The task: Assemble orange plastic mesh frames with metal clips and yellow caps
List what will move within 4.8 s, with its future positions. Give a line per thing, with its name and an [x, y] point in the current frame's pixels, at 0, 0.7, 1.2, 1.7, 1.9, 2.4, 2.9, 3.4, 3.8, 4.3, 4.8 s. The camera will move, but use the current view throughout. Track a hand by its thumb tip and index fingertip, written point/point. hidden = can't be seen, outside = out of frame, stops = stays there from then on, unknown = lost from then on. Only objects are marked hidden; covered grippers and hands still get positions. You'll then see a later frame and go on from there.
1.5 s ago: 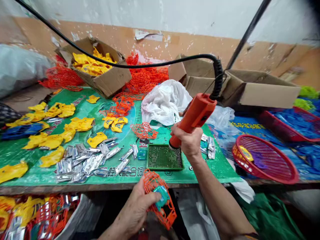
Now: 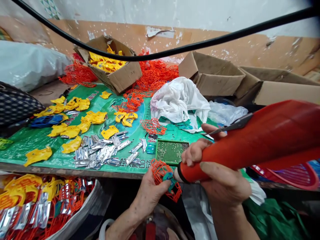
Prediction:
orange electric screwdriver: [255, 141] [253, 147] [252, 156] [250, 159] [272, 143] [222, 118] [211, 120] [209, 121] [229, 116] [256, 139] [251, 143]
orange mesh frame with teal insert: [166, 180] [166, 180] [165, 181] [163, 180] [165, 179] [170, 189] [169, 184] [166, 180] [163, 178] [161, 176] [161, 176]
left hand: [173, 180]/[166, 166] [174, 180]/[166, 167] [173, 180]/[165, 168] [172, 180]/[164, 167] [172, 180]/[165, 163] [172, 186]/[173, 176] [172, 183]/[171, 173] [169, 179]/[168, 170] [165, 175]/[162, 168] [165, 175]/[164, 165] [166, 175]/[164, 165]
right hand: [202, 162]/[207, 127] [194, 165]/[204, 132] [189, 170]/[192, 152] [188, 172]/[196, 142] [202, 159]/[213, 134] [192, 125]/[197, 125] [185, 127]/[189, 128] [183, 127]/[187, 126] [194, 127]/[198, 123] [206, 161]/[217, 133] [198, 160]/[208, 126]

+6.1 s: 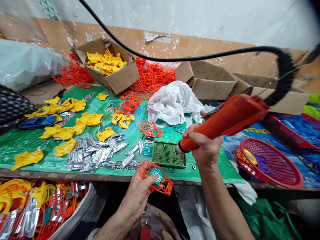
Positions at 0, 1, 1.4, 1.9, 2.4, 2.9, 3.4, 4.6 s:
orange electric screwdriver: [224, 122] [204, 124] [204, 127] [229, 137] hidden hidden hidden [201, 87]
orange mesh frame with teal insert: [155, 177] [156, 178] [156, 177] [155, 178] [154, 178] [154, 178] [155, 179] [154, 189]
left hand: [159, 174]/[158, 167] [159, 176]/[158, 170] [159, 173]/[157, 169] [158, 174]/[156, 169] [158, 175]/[158, 167] [159, 174]/[158, 170] [161, 174]/[160, 170] [158, 185]/[155, 176]
right hand: [190, 132]/[198, 125] [180, 133]/[183, 134] [178, 134]/[183, 134] [195, 147]/[204, 126] [187, 173]/[193, 137] [180, 172]/[191, 138] [171, 179]/[180, 149] [173, 117]/[180, 106]

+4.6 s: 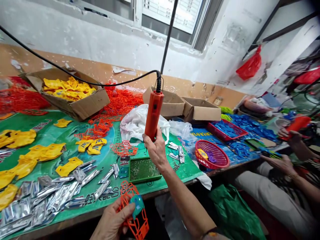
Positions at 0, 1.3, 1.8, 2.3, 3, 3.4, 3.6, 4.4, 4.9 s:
orange mesh frame with teal insert: [134, 209] [136, 204] [135, 206] [136, 203] [138, 198] [135, 200] [132, 202] [129, 196] [133, 190]
silver metal clip: hidden hidden hidden hidden [169, 156] [158, 169] [138, 192] [129, 207] [135, 205]
left hand: [138, 202]/[135, 197] [135, 199]/[135, 193] [136, 208]/[134, 199] [136, 206]/[133, 199] [137, 203]/[134, 198] [131, 211]/[134, 202] [130, 215]/[137, 198] [134, 207]/[141, 198] [130, 210]/[137, 202]
right hand: [144, 136]/[148, 126] [170, 159]/[171, 154] [168, 159]/[169, 155] [163, 155]/[163, 151] [167, 156]/[168, 153] [158, 172]/[159, 171] [140, 195]/[139, 191] [136, 204]/[129, 210] [142, 202]/[142, 202]

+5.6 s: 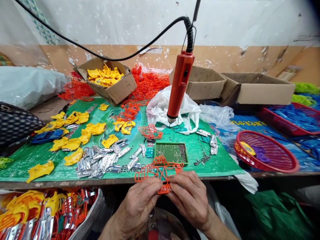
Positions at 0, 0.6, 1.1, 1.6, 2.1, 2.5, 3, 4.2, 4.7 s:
orange electric screwdriver: [179, 87] [179, 87] [179, 87] [179, 87] [179, 87] [179, 87] [179, 87] [188, 116] [187, 116]
orange mesh frame with teal insert: [160, 173] [160, 176] [161, 173] [162, 174] [161, 178] [162, 218] [151, 190] [154, 181] [157, 178]
silver metal clip: hidden hidden hidden hidden hidden hidden [149, 183] [153, 177] [156, 175]
left hand: [156, 194]/[164, 188] [158, 196]/[167, 194] [150, 190]/[155, 188] [151, 192]/[159, 193] [153, 195]/[164, 189] [164, 225]/[163, 229] [153, 186]/[158, 185] [158, 179]/[161, 181] [159, 178]/[161, 182]
right hand: [170, 190]/[169, 189] [170, 191]/[168, 189] [169, 188]/[167, 186] [170, 189]/[168, 186] [169, 191]/[168, 195] [159, 217]/[173, 220] [199, 112]/[213, 97] [175, 124]/[180, 118] [175, 125]/[179, 119]

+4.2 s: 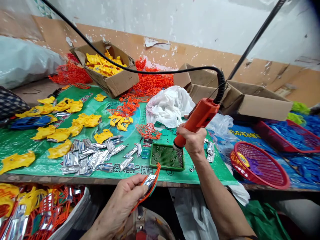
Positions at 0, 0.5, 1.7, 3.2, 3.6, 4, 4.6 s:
orange electric screwdriver: [197, 123] [196, 123] [240, 152] [218, 161] [230, 172] [215, 130] [203, 129]
orange mesh frame with teal insert: [149, 187] [152, 183] [151, 195] [151, 202] [151, 202] [145, 184] [150, 179]
silver metal clip: [149, 182] [151, 180] [154, 187] [153, 191] [152, 193] [142, 179] [146, 175]
left hand: [153, 186]/[156, 186] [155, 183]/[155, 187] [157, 193]/[160, 193] [157, 198]/[157, 197] [158, 198]/[157, 197] [147, 176]/[142, 177] [153, 172]/[147, 174]
right hand: [177, 127]/[183, 121] [177, 128]/[182, 122] [183, 164]/[190, 131] [167, 176]/[171, 160] [169, 181]/[174, 154] [186, 134]/[191, 134] [182, 135]/[184, 135]

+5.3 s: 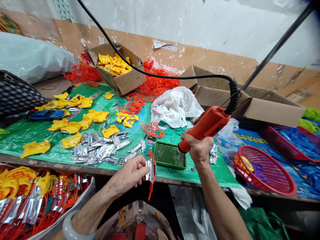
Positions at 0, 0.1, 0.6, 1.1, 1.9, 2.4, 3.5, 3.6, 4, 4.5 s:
orange electric screwdriver: [203, 129] [204, 129] [234, 126] [206, 137] [205, 135] [206, 136] [202, 134] [202, 135] [207, 134] [211, 136]
right hand: [183, 134]/[187, 134] [183, 134]/[187, 134] [195, 138]/[201, 128] [168, 154]/[174, 133] [168, 150]/[175, 130] [169, 150]/[176, 129] [165, 149]/[170, 145] [166, 149]/[171, 141] [165, 149]/[171, 146] [166, 150]/[171, 146]

